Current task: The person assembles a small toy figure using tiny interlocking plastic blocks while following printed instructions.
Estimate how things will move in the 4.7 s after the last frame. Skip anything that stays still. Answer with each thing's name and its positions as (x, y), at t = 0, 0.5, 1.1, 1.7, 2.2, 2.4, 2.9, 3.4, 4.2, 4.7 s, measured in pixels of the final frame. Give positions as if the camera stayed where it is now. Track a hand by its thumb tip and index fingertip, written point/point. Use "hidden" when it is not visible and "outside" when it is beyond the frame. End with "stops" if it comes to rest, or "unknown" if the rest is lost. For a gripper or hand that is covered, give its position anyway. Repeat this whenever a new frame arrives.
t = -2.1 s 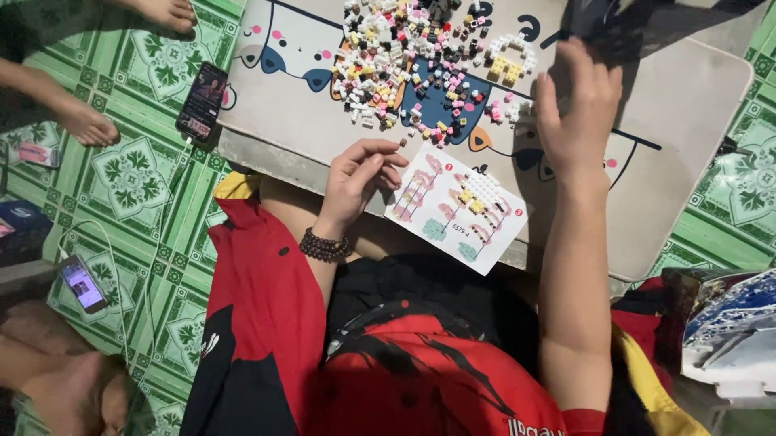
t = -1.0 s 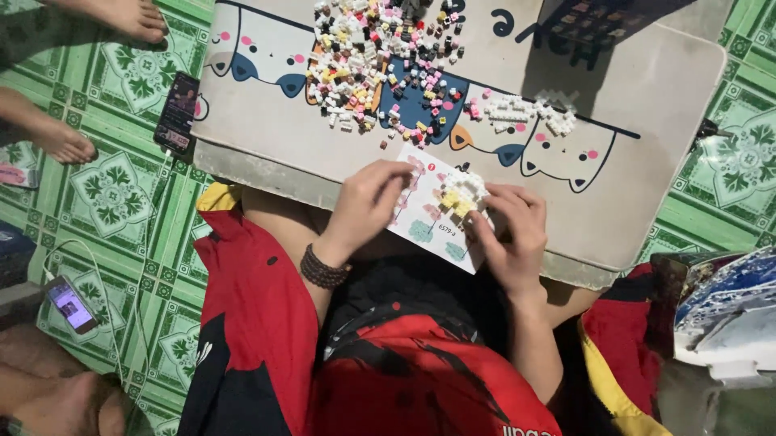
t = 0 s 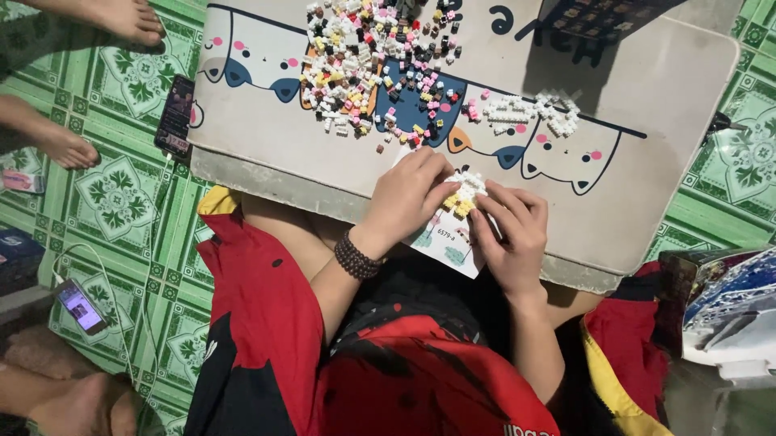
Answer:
white and yellow block assembly: (463, 194) (464, 196) (467, 196) (472, 198) (470, 217) (474, 249) (499, 331) (504, 350) (503, 256) (499, 267)
left hand: (458, 186)/(451, 174) (454, 189)/(448, 180) (457, 195)/(459, 176) (458, 206)/(441, 185) (460, 220)/(465, 190) (466, 252)/(472, 233) (486, 341)/(500, 312) (501, 357)/(505, 332) (504, 259)/(498, 186) (494, 261)/(504, 199)
right hand: (472, 208)/(479, 195) (475, 209)/(482, 189) (479, 211)/(484, 194) (473, 207)/(489, 186) (474, 225)/(484, 197) (475, 258)/(479, 240) (498, 328)/(492, 304) (493, 346)/(486, 310) (516, 262)/(512, 242) (524, 265)/(536, 225)

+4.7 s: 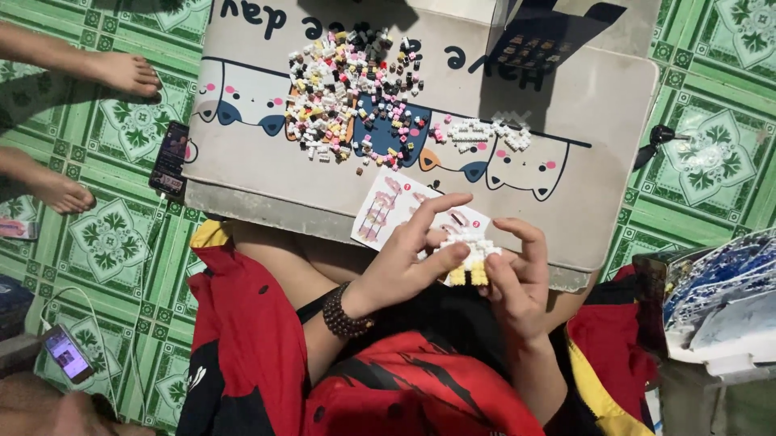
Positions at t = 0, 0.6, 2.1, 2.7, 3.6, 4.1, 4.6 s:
white and yellow block assembly: (469, 259) (467, 260) (469, 311) (472, 311) (461, 285) (462, 264) (457, 269)
left hand: (463, 252)/(467, 198) (471, 259)/(478, 193) (448, 299)/(469, 287) (448, 301)/(472, 291) (436, 282)/(450, 266) (447, 266)/(448, 254) (449, 280)/(448, 268)
right hand: (494, 260)/(502, 223) (477, 266)/(473, 224) (487, 314)/(484, 300) (497, 310)/(490, 299) (480, 296)/(469, 269) (465, 281)/(473, 257) (464, 282)/(461, 270)

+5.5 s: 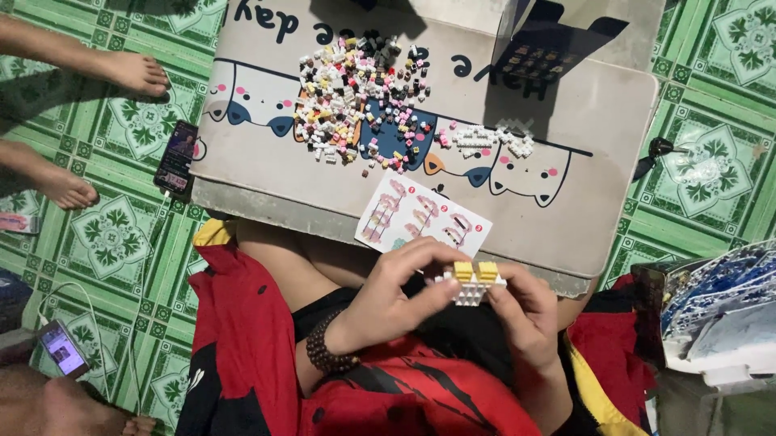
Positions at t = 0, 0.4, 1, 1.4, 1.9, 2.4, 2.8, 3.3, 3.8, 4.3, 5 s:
white and yellow block assembly: (473, 282) (472, 271) (467, 255) (467, 253) (450, 226) (449, 226) (446, 223) (448, 221) (425, 209) (448, 215) (463, 232)
printed instruction sheet: (423, 223) (423, 223) (423, 223) (423, 223) (420, 228) (417, 228) (415, 231) (419, 238) (408, 228) (408, 228) (424, 233)
left hand: (456, 283)/(466, 265) (450, 270)/(444, 276) (453, 254)/(436, 279) (463, 266)/(441, 273) (426, 230)/(435, 208) (432, 234)/(440, 207) (428, 225)/(437, 203) (429, 224)/(433, 209) (403, 203)/(409, 193) (349, 179)/(354, 153) (417, 231)/(435, 215)
right hand: (494, 289)/(480, 274) (494, 274)/(478, 266) (474, 274)/(470, 235) (474, 276)/(478, 236) (488, 231)/(473, 219) (474, 238)/(464, 225) (450, 246)/(463, 214) (451, 245)/(468, 215) (444, 233)/(455, 204) (444, 235)/(463, 201) (520, 195)/(539, 175)

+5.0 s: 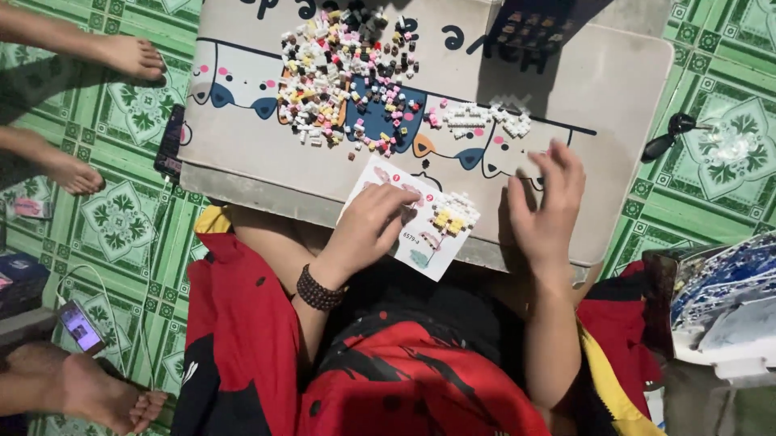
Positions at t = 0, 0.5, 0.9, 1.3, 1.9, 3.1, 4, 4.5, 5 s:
white and yellow block assembly: (453, 216) (453, 216) (453, 216) (451, 216) (454, 217) (456, 219) (464, 264) (468, 279) (468, 286)
white block ring: (509, 116) (507, 124) (460, 203) (458, 207) (459, 209) (460, 216) (465, 267) (469, 282) (470, 294)
left hand: (399, 216)/(418, 199) (368, 204)/(386, 192) (406, 199)/(412, 177) (440, 199)/(434, 194) (441, 201)/(436, 197) (442, 217)/(452, 201) (444, 253)/(458, 251) (451, 277)/(464, 258) (449, 295)/(461, 278)
right hand: (511, 177)/(530, 156) (505, 145)/(533, 116) (470, 220)/(488, 202) (462, 223)/(470, 217) (462, 225)/(468, 224) (464, 236)/(481, 212) (476, 275)/(478, 256) (471, 283)/(471, 262) (477, 311)/(481, 275)

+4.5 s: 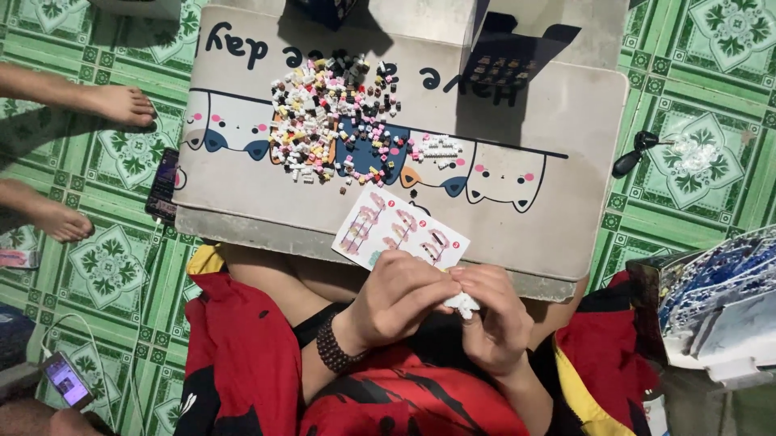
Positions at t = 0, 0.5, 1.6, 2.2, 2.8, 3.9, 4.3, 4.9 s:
white and yellow block assembly: (462, 303) (462, 310) (444, 271) (453, 270) (453, 264) (455, 265) (473, 240) (488, 203)
white block ring: (463, 305) (464, 318) (446, 268) (455, 261) (455, 255) (459, 259) (476, 236) (488, 199)
left hand: (446, 303)/(456, 284) (445, 320)/(455, 303) (454, 277)/(449, 249) (436, 252)/(444, 221) (444, 258)/(461, 219) (439, 259)/(461, 221) (433, 235)/(441, 195) (414, 227)/(412, 214)
right hand: (465, 307)/(463, 286) (473, 333)/(473, 299) (461, 280)/(457, 263) (467, 267)/(460, 234) (456, 266)/(456, 229) (451, 269)/(450, 235) (462, 247)/(478, 212) (478, 210)/(516, 172)

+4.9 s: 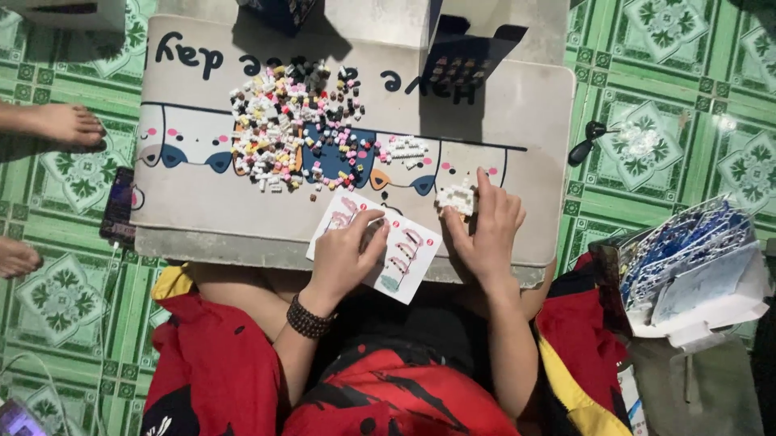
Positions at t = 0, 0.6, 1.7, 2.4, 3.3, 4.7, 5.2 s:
white and yellow block assembly: (456, 201) (455, 205) (449, 209) (442, 209) (445, 216) (440, 209) (438, 213)
oblong white block section: (405, 149) (405, 149) (448, 200) (442, 202) (446, 209) (441, 201) (438, 205)
left hand: (386, 231)/(384, 218) (396, 235)/(401, 229) (438, 212)/(443, 192) (407, 210)/(420, 189) (427, 244)/(428, 214) (427, 210)/(429, 198) (427, 212)/(429, 198)
right hand: (448, 208)/(480, 170) (450, 222)/(480, 182) (441, 227)/(469, 188) (567, 270)/(587, 274) (447, 317)/(447, 305) (457, 209)/(454, 199) (454, 213)/(452, 205)

